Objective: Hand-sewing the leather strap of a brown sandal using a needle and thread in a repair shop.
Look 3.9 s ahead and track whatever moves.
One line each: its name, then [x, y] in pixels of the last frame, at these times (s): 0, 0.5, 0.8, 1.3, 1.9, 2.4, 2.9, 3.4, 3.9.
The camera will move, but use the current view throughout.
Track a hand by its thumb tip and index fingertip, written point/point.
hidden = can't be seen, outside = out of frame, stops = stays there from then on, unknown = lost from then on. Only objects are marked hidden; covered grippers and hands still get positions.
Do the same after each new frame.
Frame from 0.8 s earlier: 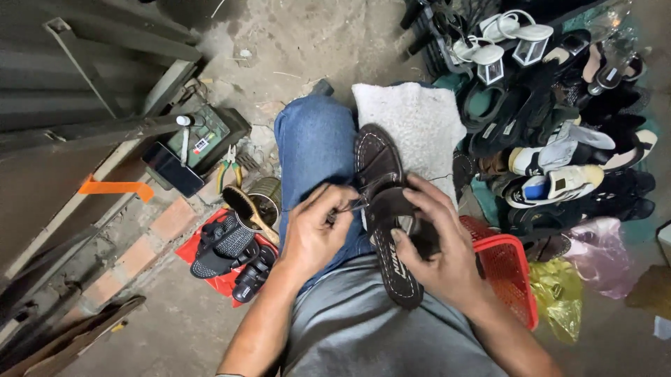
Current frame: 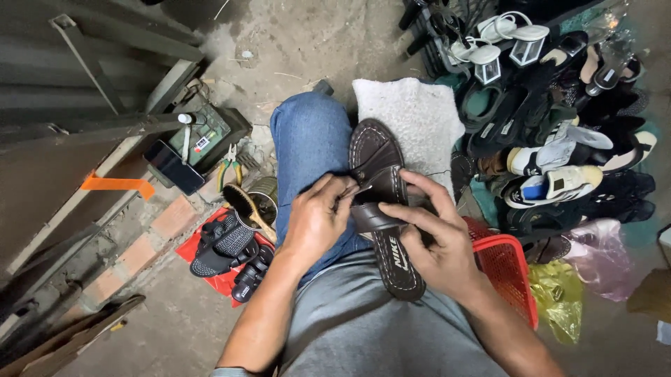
brown leather sandal: [384, 207] [381, 210] [381, 208] [378, 205] [368, 195] [361, 187] [369, 212] stops
sewing awl with dark handle: [344, 200] [336, 195] [345, 195] [336, 196] [351, 196] [317, 199] [133, 254] [218, 221] [324, 181]
thin dark sewing thread: [436, 174] [436, 174] [436, 174] [436, 174] [436, 174] [438, 185] [303, 185] [421, 161] [392, 175]
left hand: [354, 192]/[358, 185] [358, 195]/[358, 184] [362, 197]/[362, 184] [349, 196]/[350, 195] [365, 193]/[355, 198] [347, 198]/[333, 215] [130, 243]/[141, 254] [141, 229]/[139, 263] [329, 182]/[336, 164]
right hand: [409, 220]/[381, 205] [395, 250]/[372, 225] [373, 256]/[371, 225] [368, 246]/[366, 221] [348, 244]/[364, 221] [340, 235]/[353, 206] [395, 195]/[389, 168] [468, 169]/[460, 185] [466, 180]/[445, 205]

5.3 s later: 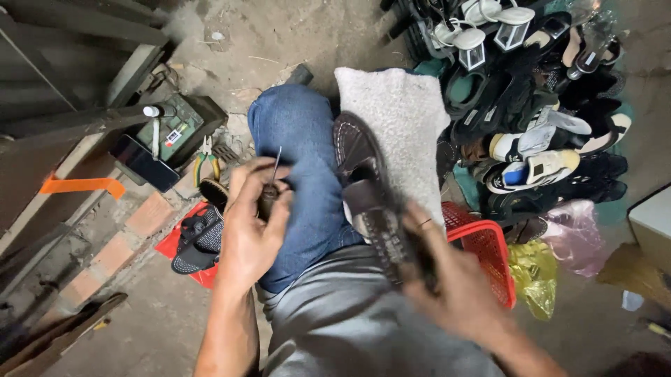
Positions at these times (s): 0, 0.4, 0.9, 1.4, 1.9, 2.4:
brown leather sandal: [372, 201] [388, 188] [391, 191] [394, 192] [393, 189] [387, 191]
sewing awl with dark handle: [269, 191] [294, 208] [353, 200] [358, 185] [359, 177] [352, 178]
thin dark sewing thread: [424, 222] [437, 193] [288, 180] stops
left hand: [290, 194]/[292, 172] [308, 219]/[308, 183] [345, 227]/[354, 201] [348, 212]/[358, 185] [351, 207]/[358, 176] [343, 206]/[352, 179]
right hand: [406, 279]/[416, 203] [438, 218]/[424, 179] [463, 228]/[406, 208] [464, 218]/[413, 202] [460, 218]/[413, 198] [462, 219]/[406, 200]

